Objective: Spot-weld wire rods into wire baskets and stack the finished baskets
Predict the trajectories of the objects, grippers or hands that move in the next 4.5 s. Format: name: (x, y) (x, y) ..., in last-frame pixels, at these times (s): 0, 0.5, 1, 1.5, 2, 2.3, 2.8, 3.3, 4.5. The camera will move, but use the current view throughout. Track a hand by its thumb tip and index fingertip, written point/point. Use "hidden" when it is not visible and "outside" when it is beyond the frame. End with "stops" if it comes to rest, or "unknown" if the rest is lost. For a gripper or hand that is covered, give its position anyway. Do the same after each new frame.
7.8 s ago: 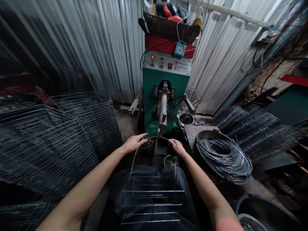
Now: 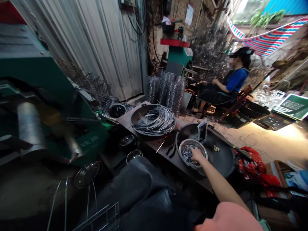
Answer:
wire basket with arched handles: hidden hidden outside outside outside (58, 227) (57, 213) (53, 204) (44, 208)
short metal pin: hidden hidden hidden (147, 158) (77, 176) (72, 170) (72, 163) (71, 159) hidden
right hand: (193, 159)/(190, 147) (190, 150)/(190, 149) (194, 151)/(195, 154) (144, 155)/(146, 155) (73, 177)/(86, 177) (69, 170)/(81, 173) (71, 162)/(79, 165) (68, 158)/(76, 160) (81, 186)/(86, 192)

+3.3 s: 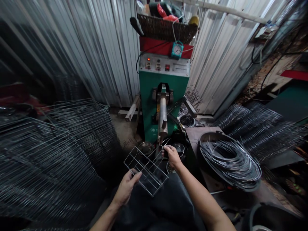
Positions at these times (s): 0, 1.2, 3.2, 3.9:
wire basket with arched handles: (146, 170) (143, 168) (143, 201) (143, 204)
short metal pin: hidden hidden outside (168, 171)
left hand: (142, 172)/(138, 178) (142, 174)/(137, 176) (140, 216)/(132, 208) (138, 212)/(134, 209)
right hand: (163, 146)/(164, 150) (161, 174)/(159, 179) outside (167, 171)/(167, 175)

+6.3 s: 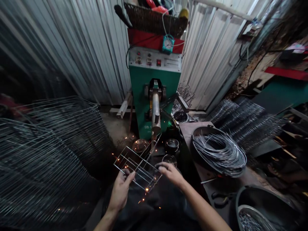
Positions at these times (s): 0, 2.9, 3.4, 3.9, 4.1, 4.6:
rectangular wire basket: hidden outside outside hidden outside (147, 174)
left hand: (135, 170)/(130, 171) (30, 209)/(15, 198) outside unknown

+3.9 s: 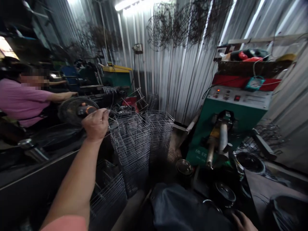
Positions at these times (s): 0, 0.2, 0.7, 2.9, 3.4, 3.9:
rectangular wire basket: (128, 109) (166, 140) (208, 196) hidden (198, 201) (199, 189)
left hand: (108, 112)/(109, 112) (141, 142)/(141, 140) (189, 181)/(186, 175) outside unknown

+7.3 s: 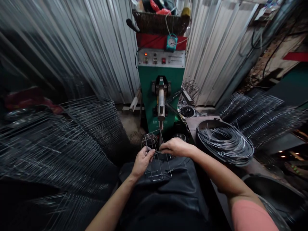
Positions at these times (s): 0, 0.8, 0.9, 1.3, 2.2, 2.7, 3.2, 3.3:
rectangular wire basket: (156, 156) (153, 157) (155, 159) (147, 156) (152, 139) (155, 139) stops
pair of curved wire rods: (165, 150) (162, 152) (163, 152) (192, 137) (174, 148) (176, 147) stops
left hand: (154, 149)/(151, 153) (152, 156)/(151, 153) (153, 157)/(152, 153) (143, 154)/(142, 150) (149, 135)/(146, 134) (153, 134)/(150, 134) stops
right hand: (164, 151)/(162, 150) (161, 156)/(159, 155) (160, 156)/(159, 155) (197, 122)/(194, 120) (171, 130)/(171, 132) stops

